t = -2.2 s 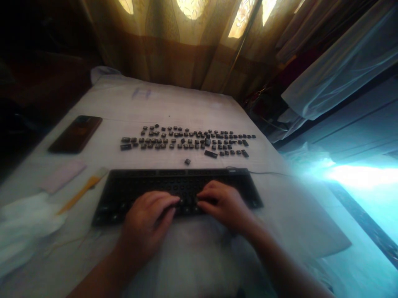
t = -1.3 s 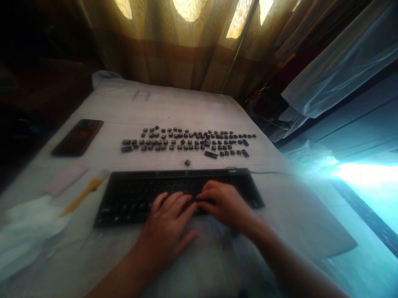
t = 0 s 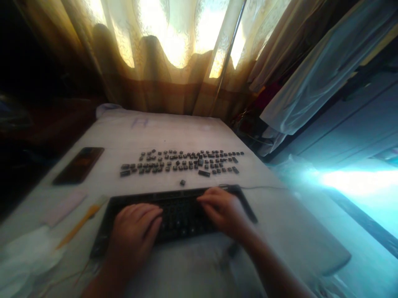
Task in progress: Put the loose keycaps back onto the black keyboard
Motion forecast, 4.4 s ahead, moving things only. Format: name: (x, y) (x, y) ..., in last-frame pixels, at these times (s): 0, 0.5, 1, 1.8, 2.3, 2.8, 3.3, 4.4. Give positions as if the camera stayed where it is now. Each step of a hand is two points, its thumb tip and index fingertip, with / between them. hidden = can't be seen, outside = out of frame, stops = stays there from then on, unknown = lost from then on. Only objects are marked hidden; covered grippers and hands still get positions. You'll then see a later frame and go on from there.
left hand: (157, 219)/(162, 214) (160, 222)/(165, 217) (172, 237)/(179, 221) (171, 236)/(178, 222) (189, 240)/(194, 223) (188, 238)/(193, 221) (206, 248)/(202, 244) (148, 206)/(151, 198)
right hand: (204, 206)/(194, 205) (200, 223)/(194, 223) (192, 225)/(193, 222) (240, 258)/(232, 254) (230, 248)/(225, 248) (231, 250)/(224, 248) (224, 259)/(214, 250) (195, 212)/(195, 217)

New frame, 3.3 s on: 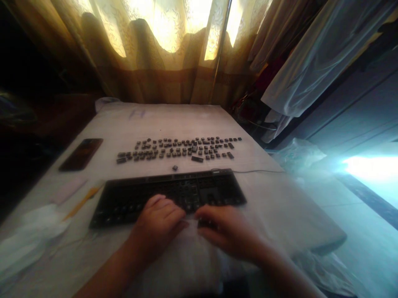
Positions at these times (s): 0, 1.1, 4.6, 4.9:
small dark oblong plastic piece: (205, 223) hidden hidden (242, 175)
left hand: (187, 220)/(185, 217) (137, 186)/(140, 179) (145, 196)/(154, 198) (164, 192)/(164, 196)
right hand: (205, 230)/(196, 223) (180, 191)/(181, 195) (239, 164)/(237, 165) (200, 190)/(197, 190)

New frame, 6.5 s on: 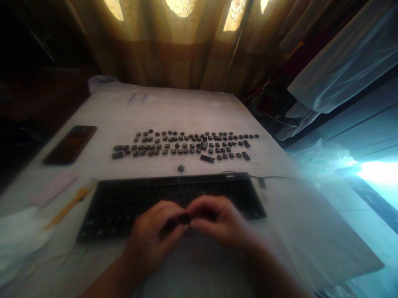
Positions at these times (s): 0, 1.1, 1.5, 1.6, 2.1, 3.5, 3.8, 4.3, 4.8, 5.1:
small black keycap: (185, 219) (185, 217) (185, 218) (185, 218) (184, 216) (185, 211) (190, 207) (189, 211) stops
left hand: (182, 223)/(187, 216) (179, 221)/(185, 215) (181, 222)/(187, 216) (180, 222)/(187, 216) (181, 220)/(183, 214) (178, 216)/(181, 202) (169, 205)/(173, 201) (180, 221)/(187, 214) stops
right hand: (189, 225)/(186, 218) (186, 224)/(184, 218) (185, 225)/(184, 217) (186, 223)/(184, 217) (186, 219)/(183, 218) (191, 215)/(189, 213) (194, 210)/(190, 207) (193, 213)/(189, 211) stops

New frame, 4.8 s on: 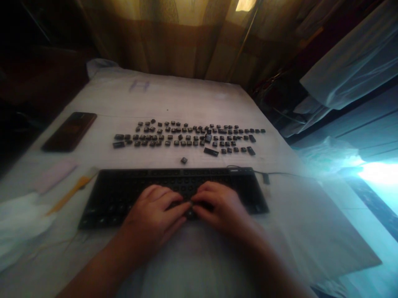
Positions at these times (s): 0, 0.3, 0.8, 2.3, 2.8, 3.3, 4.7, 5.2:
left hand: (183, 213)/(190, 206) (184, 213)/(190, 206) (183, 212)/(189, 206) (139, 175)/(148, 170) (126, 169)/(135, 164) (130, 171)/(138, 168) (115, 167)/(123, 162) (118, 168)/(126, 163)
right hand: (195, 205)/(191, 203) (196, 204)/(192, 205) (194, 205)/(188, 200) (181, 162)/(181, 158) (189, 171)/(184, 166) (200, 203)/(192, 198) (193, 205)/(186, 201) (193, 204)/(187, 202)

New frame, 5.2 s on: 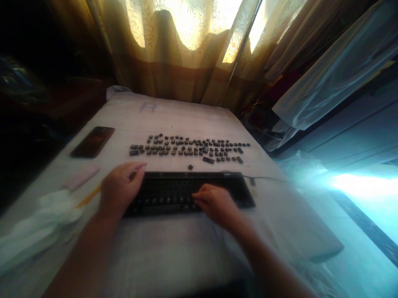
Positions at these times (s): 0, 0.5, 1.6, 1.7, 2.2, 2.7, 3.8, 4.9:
small black square keycap: (190, 167) (190, 167) (190, 167) (190, 167) (190, 167) (190, 168) (192, 164) (211, 186)
left hand: (141, 168)/(144, 166) (142, 168)/(144, 166) (143, 169)/(146, 167) (143, 170)/(146, 168) (144, 170)/(146, 168) (146, 169)/(148, 169) (146, 170)/(148, 169) (168, 183)/(170, 181)
right hand: (196, 201)/(191, 200) (203, 195)/(196, 195) (207, 188)/(201, 186) (210, 183)/(204, 182) (193, 167)/(191, 165) (192, 166)/(190, 167) (193, 165)/(191, 165) (214, 190)/(209, 186)

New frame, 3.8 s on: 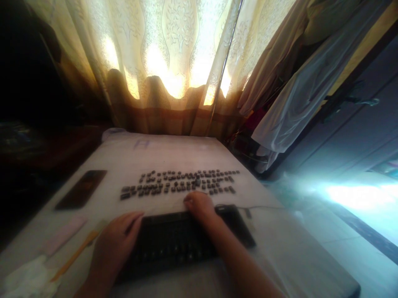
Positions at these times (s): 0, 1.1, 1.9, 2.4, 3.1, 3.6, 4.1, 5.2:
small black square keycap: (186, 202) (207, 228) (205, 244) hidden hidden hidden hidden hidden
left hand: (139, 218)/(141, 215) (162, 231)/(164, 227) (191, 261)/(197, 255) (190, 259)/(196, 256) (186, 254)/(192, 253) (191, 261)/(195, 262) (173, 245)/(180, 244) (167, 238)/(172, 233)
right hand: (187, 202)/(185, 202) (211, 232)/(205, 227) (207, 241)/(204, 244) (223, 229)/(222, 215) (213, 236)/(210, 225) (208, 230)/(203, 221) (201, 227)/(195, 221) (194, 194)/(191, 190)

